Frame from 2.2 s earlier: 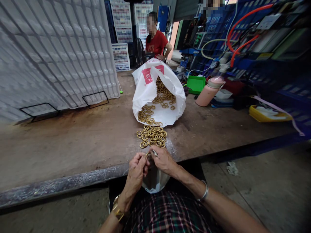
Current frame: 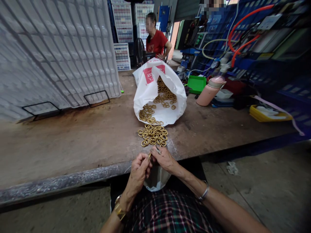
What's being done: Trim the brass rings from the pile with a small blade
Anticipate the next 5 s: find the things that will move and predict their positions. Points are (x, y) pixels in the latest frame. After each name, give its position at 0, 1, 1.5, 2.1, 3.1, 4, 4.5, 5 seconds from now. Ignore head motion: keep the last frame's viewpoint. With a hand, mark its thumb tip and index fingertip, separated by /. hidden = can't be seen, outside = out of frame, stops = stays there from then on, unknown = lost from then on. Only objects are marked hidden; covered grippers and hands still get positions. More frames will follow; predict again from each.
small blade with white taped handle: (158, 151) (153, 155) (152, 158) (144, 147) (156, 144) (154, 148) (155, 147) (150, 155)
brass ring: (150, 156) (150, 157) (149, 157) (142, 161) hidden hidden hidden hidden
left hand: (149, 156)/(149, 162) (151, 157)/(150, 163) (150, 158)/(149, 164) (142, 158)/(142, 162) (148, 157)/(147, 149) (147, 153)/(148, 155) stops
right hand: (151, 149)/(154, 159) (157, 160)/(152, 156) (154, 160)/(151, 160) (149, 149)/(146, 144) (150, 147)/(154, 151) (148, 147)/(151, 154) (148, 146)/(150, 154) (152, 156)/(148, 155)

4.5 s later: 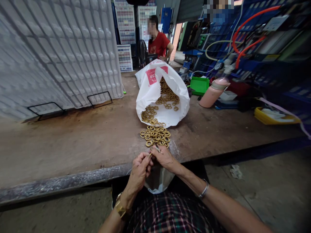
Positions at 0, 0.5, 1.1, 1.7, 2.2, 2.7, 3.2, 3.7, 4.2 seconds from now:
small blade with white taped handle: (157, 149) (152, 157) (155, 150) (149, 146) (153, 152) (155, 149) (150, 157) (150, 156) (154, 151)
left hand: (151, 155)/(151, 159) (150, 154)/(150, 158) (149, 159)/(149, 165) (138, 156)/(140, 157) (145, 153)/(146, 155) (147, 154)/(148, 159) (146, 154)/(146, 159) stops
right hand: (151, 148)/(152, 155) (155, 158)/(151, 157) (159, 152)/(154, 149) (153, 148)/(149, 142) (147, 150)/(147, 153) (148, 149)/(149, 155) (152, 160)/(147, 157) (154, 157)/(151, 154) (147, 150)/(148, 157)

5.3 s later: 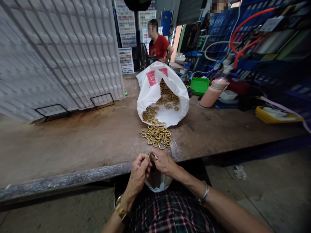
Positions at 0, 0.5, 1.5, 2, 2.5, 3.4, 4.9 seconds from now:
small blade with white taped handle: (155, 156) (153, 159) (152, 142) (157, 147) (158, 147) (153, 156) (150, 149)
left hand: (148, 157)/(149, 162) (150, 158)/(150, 165) (143, 154)/(141, 154) (148, 150)/(150, 155) (151, 151)/(152, 155) (151, 153)/(151, 158) (143, 149)/(144, 149)
right hand: (152, 156)/(151, 160) (156, 158)/(153, 156) (152, 143)/(151, 141) (150, 147)/(153, 151) (152, 147)/(154, 153) (157, 157)/(153, 153) (151, 149)/(147, 148)

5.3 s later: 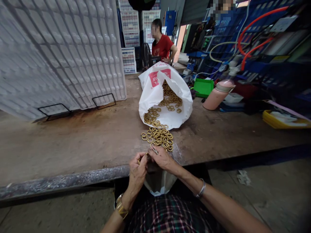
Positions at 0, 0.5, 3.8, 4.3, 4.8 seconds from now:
small blade with white taped handle: (155, 150) (155, 150) (151, 158) (152, 156) (153, 155)
right hand: (149, 150)/(151, 156) (150, 150)/(152, 156) (152, 156)/(152, 155) (156, 159)/(154, 155) (157, 158)/(154, 156)

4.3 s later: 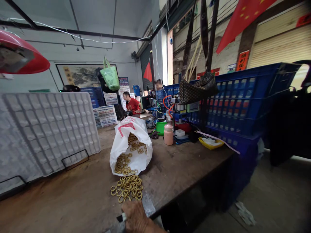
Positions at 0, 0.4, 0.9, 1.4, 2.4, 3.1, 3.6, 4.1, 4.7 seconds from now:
small blade with white taped handle: (122, 217) (123, 214) (130, 212) (143, 183) (139, 185) (140, 184) (141, 185) (141, 186) (128, 214)
right hand: (126, 220)/(124, 215) (127, 217)/(124, 215) (133, 213)/(126, 209) (144, 185)/(142, 179) (139, 187)/(135, 180) (140, 185)/(137, 181) (140, 185)/(137, 183) (140, 187)/(138, 185) (124, 213)/(121, 208)

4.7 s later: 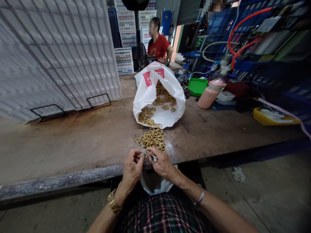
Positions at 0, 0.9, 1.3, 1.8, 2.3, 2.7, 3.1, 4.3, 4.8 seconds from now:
small blade with white taped handle: (154, 157) (154, 158) (155, 156) (152, 165) (149, 165) (150, 165) hidden (153, 156) (152, 156)
brass ring: (143, 155) (146, 160) (148, 162) (148, 160) (147, 161) (147, 164) (150, 168) hidden hidden
brass ring: hidden hidden hidden (149, 151) (149, 151) (149, 151) (149, 151) (144, 156) (145, 158)
left hand: (142, 157)/(141, 155) (147, 162)/(147, 166) (148, 161)/(150, 167) (146, 161)/(148, 168) (145, 162)/(146, 170) (147, 162)/(146, 171) (148, 170)/(149, 177) (143, 157)/(145, 160) (144, 158)/(145, 164)
right hand: (150, 155)/(146, 151) (147, 157)/(148, 163) (150, 156)/(150, 163) (153, 166)/(147, 162) (153, 167)/(149, 163) (154, 167)/(149, 162) (154, 166)/(150, 160) (146, 154)/(146, 158) (146, 154)/(147, 161)

